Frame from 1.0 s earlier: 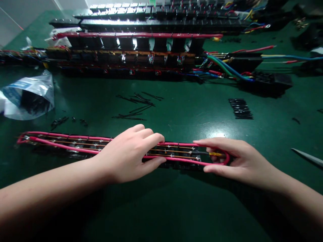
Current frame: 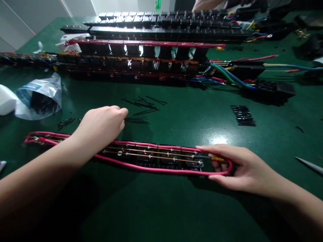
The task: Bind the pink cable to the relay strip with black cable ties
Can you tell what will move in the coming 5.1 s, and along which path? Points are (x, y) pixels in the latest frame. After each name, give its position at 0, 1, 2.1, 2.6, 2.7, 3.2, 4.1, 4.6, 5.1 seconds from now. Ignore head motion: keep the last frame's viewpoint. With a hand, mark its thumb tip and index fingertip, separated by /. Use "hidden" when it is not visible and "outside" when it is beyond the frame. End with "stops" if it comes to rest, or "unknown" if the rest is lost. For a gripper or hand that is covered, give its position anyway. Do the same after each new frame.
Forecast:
black relay strip: (119, 155) (107, 151) (117, 153) (117, 153) (117, 153) (111, 148) (110, 149) stops
pink cable: (126, 164) (105, 152) (121, 170) (119, 172) (118, 170) (115, 151) (112, 150) stops
black cable tie: (130, 120) hidden (220, 134) (220, 133) (226, 133) hidden hidden (214, 143) (215, 141)
left hand: (123, 117)/(120, 122) (161, 156)/(168, 159) (165, 181)/(170, 179) (175, 183)/(174, 182) (176, 178)/(169, 183) (168, 157)/(162, 158) (168, 154)/(170, 141) stops
right hand: (210, 172)/(195, 149) (213, 168)/(204, 154) (214, 132)/(212, 131) (217, 131)/(215, 133) (220, 131)/(219, 137) (197, 164)/(193, 143) (195, 160)/(193, 145) (214, 138)/(209, 138) (213, 138)/(213, 137)

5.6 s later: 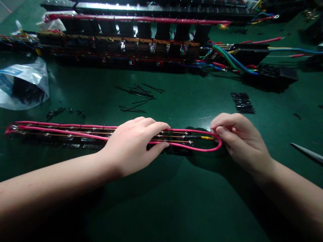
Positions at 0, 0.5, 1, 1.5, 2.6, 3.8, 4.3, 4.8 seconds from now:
black relay strip: (102, 137) (96, 135) (94, 135) (96, 135) (100, 136) (105, 138) stops
pink cable: (106, 138) (103, 137) (105, 137) (106, 138) (110, 139) (111, 140) (116, 137) (116, 136)
black cable tie: (215, 130) (215, 127) (185, 117) (180, 121) (190, 131) (191, 131) (187, 132) (188, 132)
left hand: (165, 140)/(168, 129) (162, 138)/(167, 129) (164, 137)/(165, 130) (164, 138)/(165, 129) (169, 156)/(182, 156) (172, 157)/(175, 156) (168, 147)/(170, 146) (165, 149)/(170, 145)
right hand: (215, 128)/(210, 129) (226, 110)/(227, 107) (183, 108)/(185, 104) (180, 116)/(180, 111) (176, 132)/(181, 135) (176, 134)/(182, 136) (174, 135)/(176, 133) (173, 137)/(176, 132)

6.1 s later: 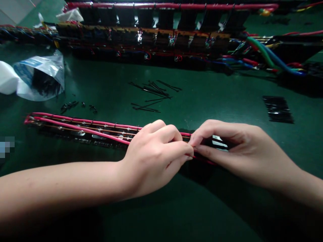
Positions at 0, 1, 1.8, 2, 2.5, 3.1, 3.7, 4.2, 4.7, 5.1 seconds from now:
black relay strip: (114, 136) (118, 137) (120, 138) (121, 138) (120, 137) (120, 137) (121, 137) (122, 137) (121, 136) (119, 135)
pink cable: (119, 140) (122, 141) (124, 141) (124, 142) (124, 141) (124, 141) (125, 141) (126, 141) (125, 139) (124, 134)
black cable tie: (197, 148) (191, 152) (190, 153) (190, 153) (187, 152) (188, 150) (187, 149) (186, 150) (187, 151) (189, 156)
left hand: (188, 149)/(188, 154) (186, 148)/(180, 152) (183, 150)/(183, 157) (183, 150)/(183, 156) (180, 150)/(181, 156) (180, 147)/(181, 150) (181, 147)/(180, 150) (182, 149)/(181, 159) (186, 159)/(190, 163) (188, 167)/(191, 171)
right hand: (191, 146)/(191, 149) (196, 149)/(200, 156) (196, 153)/(205, 167) (197, 154)/(207, 169) (192, 159)/(192, 163) (193, 154)/(200, 162) (192, 154)/(198, 162) (193, 153)/(192, 158) (187, 155)/(188, 150) (191, 150)/(193, 148)

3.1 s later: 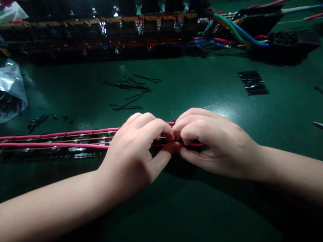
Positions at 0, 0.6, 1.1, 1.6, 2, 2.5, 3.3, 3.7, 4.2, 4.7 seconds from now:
black relay strip: (96, 144) (97, 144) (98, 143) (96, 142) (96, 142) (97, 142) (98, 139) (80, 139) (77, 140) (108, 139)
pink cable: (102, 147) (103, 147) (104, 147) (103, 144) (103, 139) (104, 135) (106, 131) (90, 132) (88, 133) (99, 151)
black cable tie: (176, 140) (174, 140) (174, 141) (174, 142) (178, 147) (177, 143) (186, 142) (184, 136) stops
left hand: (166, 139)/(168, 142) (167, 139)/(168, 143) (167, 141)/(169, 151) (174, 150)/(178, 154) (177, 159)/(180, 162) (179, 164)/(185, 166) (184, 187)/(179, 184) (160, 131)/(163, 129) (157, 131)/(162, 131) (165, 146)/(169, 144)
right hand: (180, 143)/(187, 150) (179, 143)/(185, 151) (180, 143)/(179, 147) (174, 146)/(174, 140) (178, 140)/(180, 137) (178, 138)/(179, 137) (180, 130)/(183, 134) (237, 98)/(215, 95) (196, 140)/(193, 114) (199, 140)/(193, 122)

